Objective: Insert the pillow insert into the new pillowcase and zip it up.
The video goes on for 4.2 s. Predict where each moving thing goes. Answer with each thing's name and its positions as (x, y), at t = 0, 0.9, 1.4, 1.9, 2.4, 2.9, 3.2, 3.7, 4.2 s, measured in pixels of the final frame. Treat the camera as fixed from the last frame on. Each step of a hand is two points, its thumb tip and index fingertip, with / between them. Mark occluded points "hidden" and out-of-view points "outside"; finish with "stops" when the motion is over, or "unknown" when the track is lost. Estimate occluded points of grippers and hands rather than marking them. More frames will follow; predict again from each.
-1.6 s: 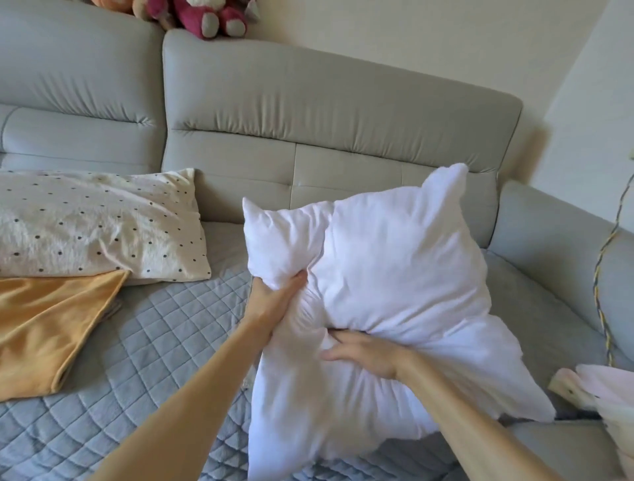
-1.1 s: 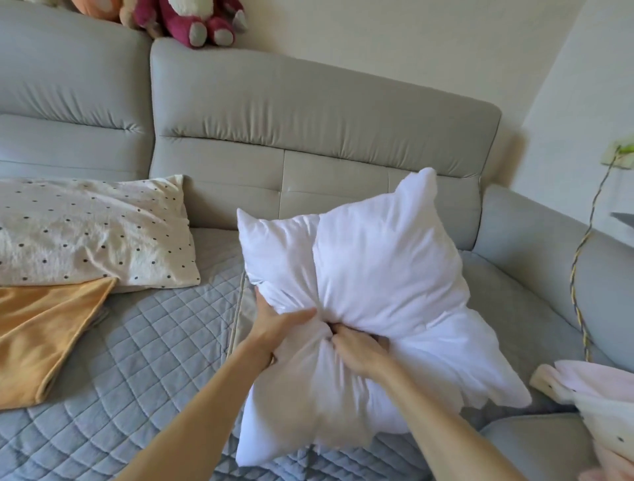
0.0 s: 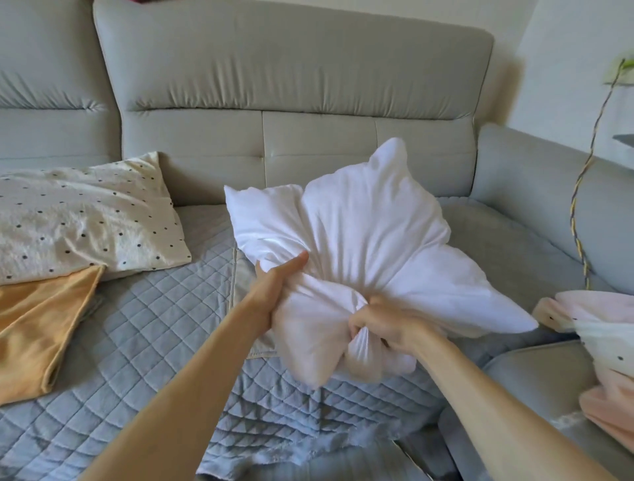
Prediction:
white pillow insert: (362, 268) (339, 344) (348, 327) (347, 329) (360, 321) (354, 324) (356, 302) (361, 280) (330, 283)
left hand: (313, 254)/(293, 260) (298, 326)/(237, 257) (385, 293)/(363, 278) (374, 294)/(372, 290) (398, 283)/(399, 264) (385, 272)/(383, 260) (321, 221)/(270, 214) (292, 181)/(281, 183) (201, 213)/(205, 217)
right hand: (350, 336)/(346, 327) (380, 277)/(390, 255) (406, 293)/(398, 290) (396, 290)/(405, 306) (429, 273)/(467, 260) (412, 266)/(468, 266) (419, 241)/(463, 263) (426, 182)/(440, 190) (465, 194)/(463, 204)

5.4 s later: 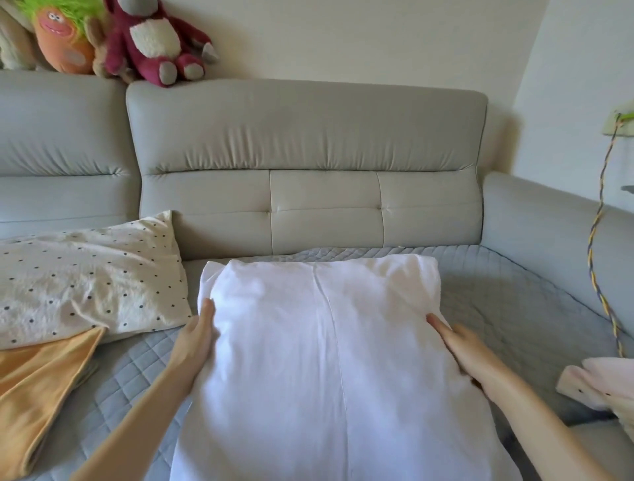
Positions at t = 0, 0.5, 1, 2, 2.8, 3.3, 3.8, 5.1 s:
white pillow insert: (332, 377) (332, 382) (341, 368) (342, 421) (385, 404) (389, 386) (356, 338) (337, 356)
beige and orange zippered pillowcase: (350, 274) (350, 274) (350, 274) (350, 274) (328, 332) (324, 325) (272, 270) (346, 256)
left hand: (211, 298)/(222, 327) (212, 322)/(207, 331) (341, 318)/(326, 292) (357, 395)/(336, 338) (365, 302)/(363, 294) (362, 282)/(359, 286) (351, 255)/(350, 257) (346, 256)/(344, 254)
right hand: (428, 313)/(424, 328) (438, 322)/(448, 319) (384, 306)/(427, 295) (389, 321)/(401, 325) (398, 360)/(408, 346) (406, 346)/(412, 325) (353, 282)/(361, 271) (328, 314)/(349, 274)

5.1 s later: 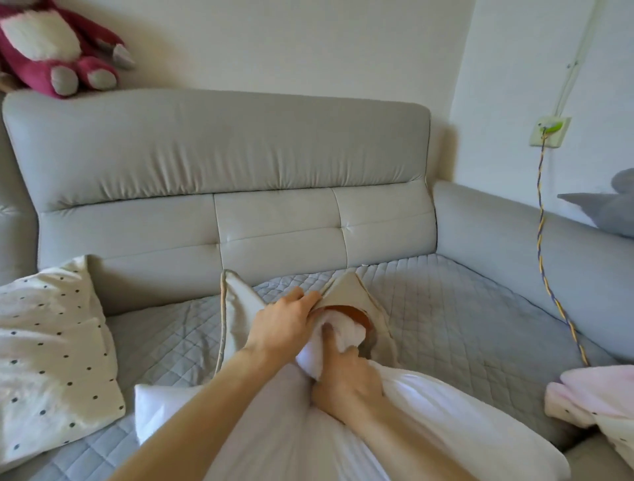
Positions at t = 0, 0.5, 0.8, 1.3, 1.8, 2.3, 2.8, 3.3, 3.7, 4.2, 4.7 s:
white pillow insert: (327, 431) (324, 398) (330, 387) (385, 409) (361, 414) (369, 391) (370, 401) (346, 395) (359, 381) (339, 391) (338, 381)
beige and orange zippered pillowcase: (322, 303) (285, 311) (303, 295) (301, 298) (233, 380) (271, 310) (287, 304) (281, 299) (300, 302) (314, 296) (375, 310)
left hand: (322, 304)/(319, 300) (245, 330)/(250, 323) (281, 313)/(275, 323) (277, 308)/(274, 312) (232, 335)/(228, 341) (259, 338)/(251, 359) (228, 316)/(228, 325) (235, 323)/(234, 334) (229, 326)/(233, 346) (288, 303)/(305, 283) (343, 274)/(343, 287)
right hand: (309, 377)/(326, 321) (335, 330)/(353, 319) (326, 327)/(350, 304) (213, 448)/(260, 331) (321, 341)/(318, 303) (275, 380)/(277, 361) (237, 370)/(260, 320) (231, 334)/(228, 310) (237, 364)/(235, 365) (370, 319)/(389, 336) (340, 346)/(339, 320)

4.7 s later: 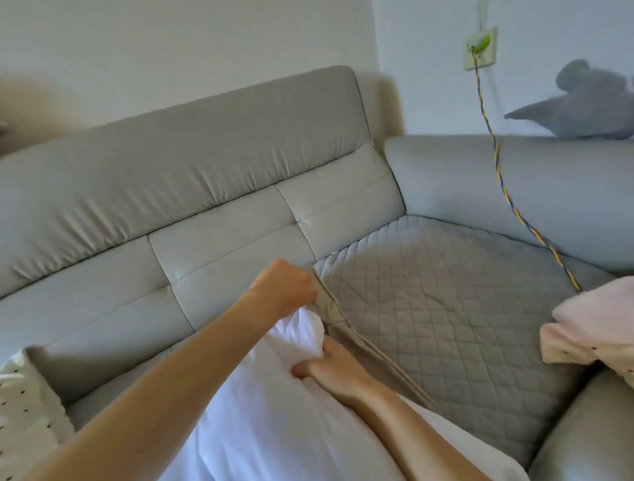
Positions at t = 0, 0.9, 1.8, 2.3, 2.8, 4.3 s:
white pillow insert: (302, 412) (279, 426) outside (362, 442) (373, 448) outside
beige and orange zippered pillowcase: (332, 312) (266, 311) (238, 354) (210, 370) (229, 375) (244, 374)
left hand: (287, 285)/(291, 298) (200, 363)/(215, 346) (200, 404)/(189, 429) (200, 404)/(199, 395) (220, 465)/(215, 444) (242, 455)/(226, 447)
right hand: (293, 373)/(293, 338) (299, 320)/(306, 336) (169, 457)/(195, 432) (261, 404)/(241, 374) (235, 429)/(245, 395) (313, 288)/(333, 318)

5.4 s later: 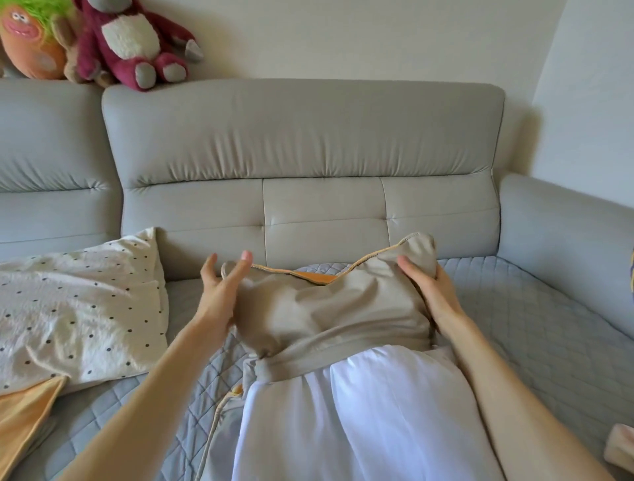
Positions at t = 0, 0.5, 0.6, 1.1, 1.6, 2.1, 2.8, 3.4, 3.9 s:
white pillow insert: (367, 417) (356, 408) (360, 405) (402, 434) (369, 436) (331, 404) (343, 417) (358, 405) (370, 429)
beige and orange zippered pillowcase: (332, 312) (339, 314) (340, 310) (376, 291) (418, 295) (371, 286) (314, 291) (293, 304) (286, 298)
left hand: (250, 252)/(221, 252) (258, 287)/(247, 288) (265, 274)/(242, 274) (397, 336)/(390, 328) (400, 320)/(398, 330) (312, 316)/(312, 308) (280, 317)/(277, 324) (260, 362)/(258, 358) (279, 327)/(279, 317)
right hand: (396, 259)/(403, 261) (409, 261)/(409, 264) (407, 259)/(416, 264) (440, 357)/(447, 380) (385, 399)/(389, 360) (376, 336)/(372, 331) (318, 355)/(338, 340) (328, 326)/(347, 334) (275, 480)/(250, 436)

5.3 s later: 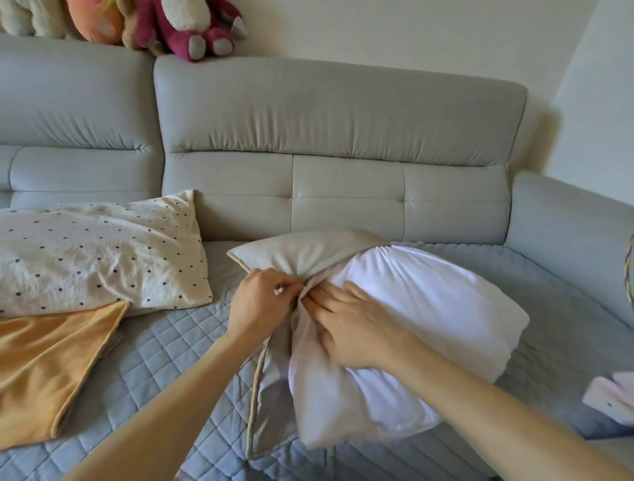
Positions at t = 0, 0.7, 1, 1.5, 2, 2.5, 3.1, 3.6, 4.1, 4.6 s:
white pillow insert: (406, 337) (385, 351) (362, 354) (364, 347) (343, 346) (328, 354) (341, 333) (339, 352) (330, 347) (381, 327)
beige and orange zippered pillowcase: (302, 256) (303, 266) (352, 242) (376, 240) (383, 255) (386, 251) (329, 245) (311, 260) (331, 264) (396, 255)
left hand: (296, 283)/(296, 284) (268, 329)/(266, 332) (328, 263)/(317, 253) (351, 246)/(362, 255) (364, 247)/(361, 251) (381, 274)/(371, 270) (306, 271)/(314, 265) (308, 289)/(314, 271) (288, 239)/(257, 236) (368, 236)/(340, 238)
right hand: (322, 333)/(309, 303) (390, 241)/(395, 239) (419, 293)/(422, 305) (388, 335)/(390, 305) (373, 306)/(384, 313) (340, 297)/(337, 271) (376, 289)/(378, 315) (362, 237)/(376, 246) (380, 235)/(406, 234) (446, 258)/(461, 284)

